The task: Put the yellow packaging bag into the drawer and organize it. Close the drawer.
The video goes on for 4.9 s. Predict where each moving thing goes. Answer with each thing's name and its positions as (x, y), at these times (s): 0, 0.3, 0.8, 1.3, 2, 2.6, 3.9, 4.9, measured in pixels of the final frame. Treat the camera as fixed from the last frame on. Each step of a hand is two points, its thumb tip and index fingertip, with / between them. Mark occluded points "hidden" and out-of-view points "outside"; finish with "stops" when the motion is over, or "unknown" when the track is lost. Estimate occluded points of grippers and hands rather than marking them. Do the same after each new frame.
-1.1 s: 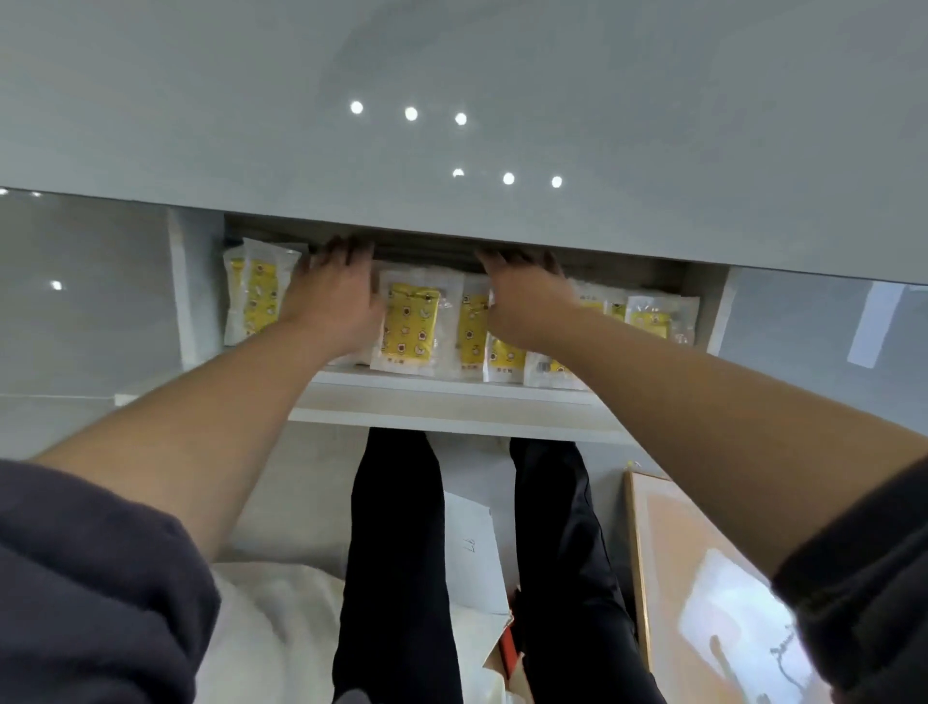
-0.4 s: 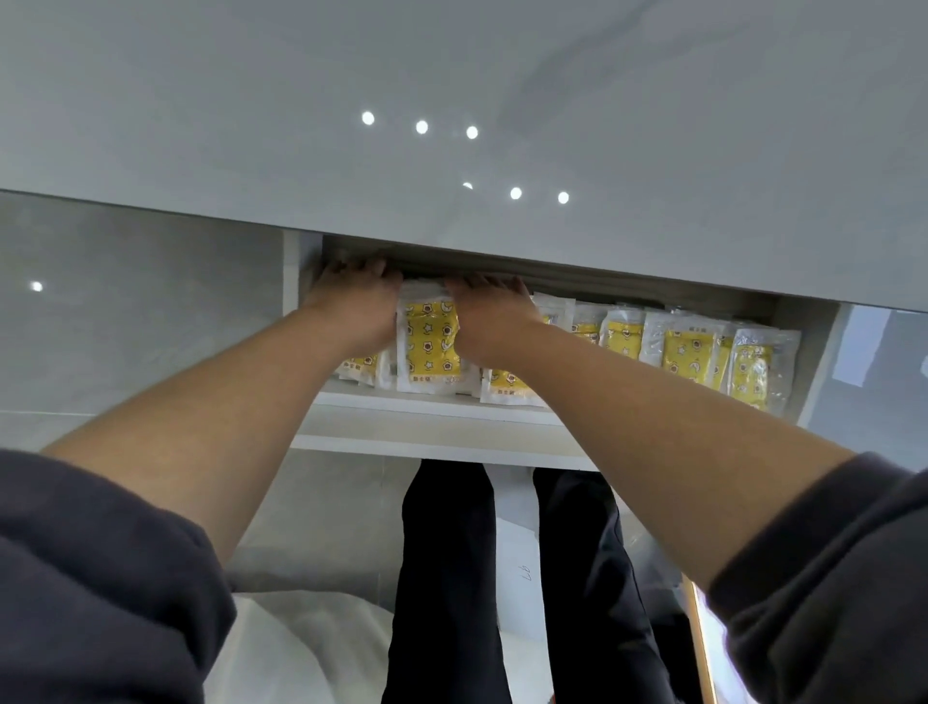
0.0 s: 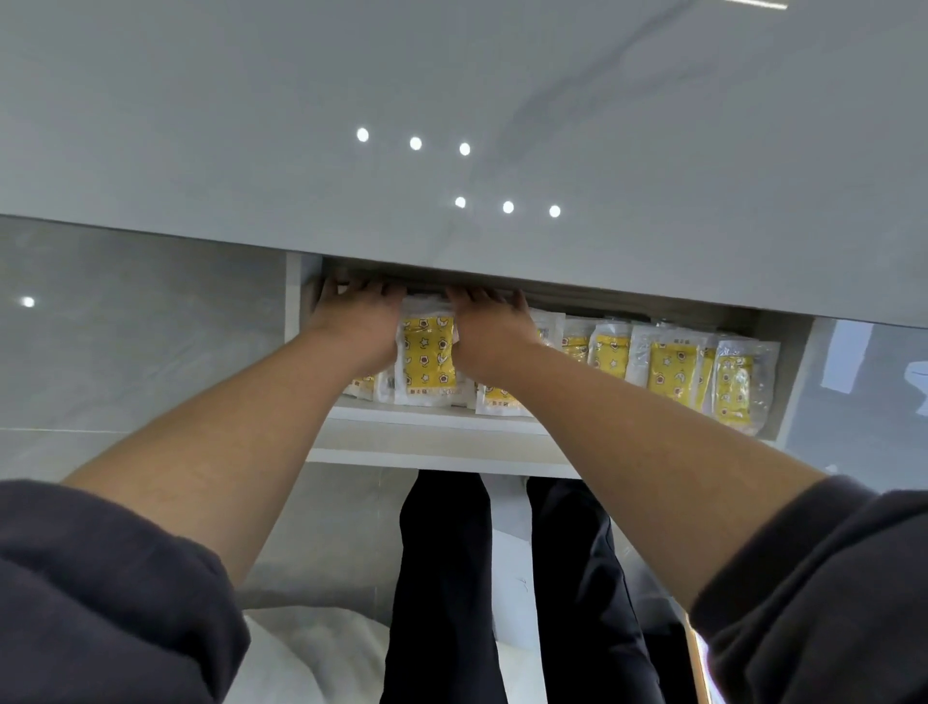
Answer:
white drawer: (519, 443) (519, 443) (519, 443) (535, 448) (532, 438) (547, 318) (535, 303) (540, 293)
left hand: (380, 332)/(396, 288) (383, 333)/(399, 286) (385, 335)/(395, 275) (472, 460)/(484, 386) (443, 435)/(455, 444) (440, 312)/(529, 269) (497, 269)/(561, 186) (507, 264)/(575, 170)
right hand: (465, 344)/(449, 281) (504, 342)/(497, 284) (525, 348)/(519, 292) (550, 476)/(553, 395) (624, 456)/(610, 433) (665, 340)/(644, 293) (686, 305)/(666, 210) (677, 309)/(669, 202)

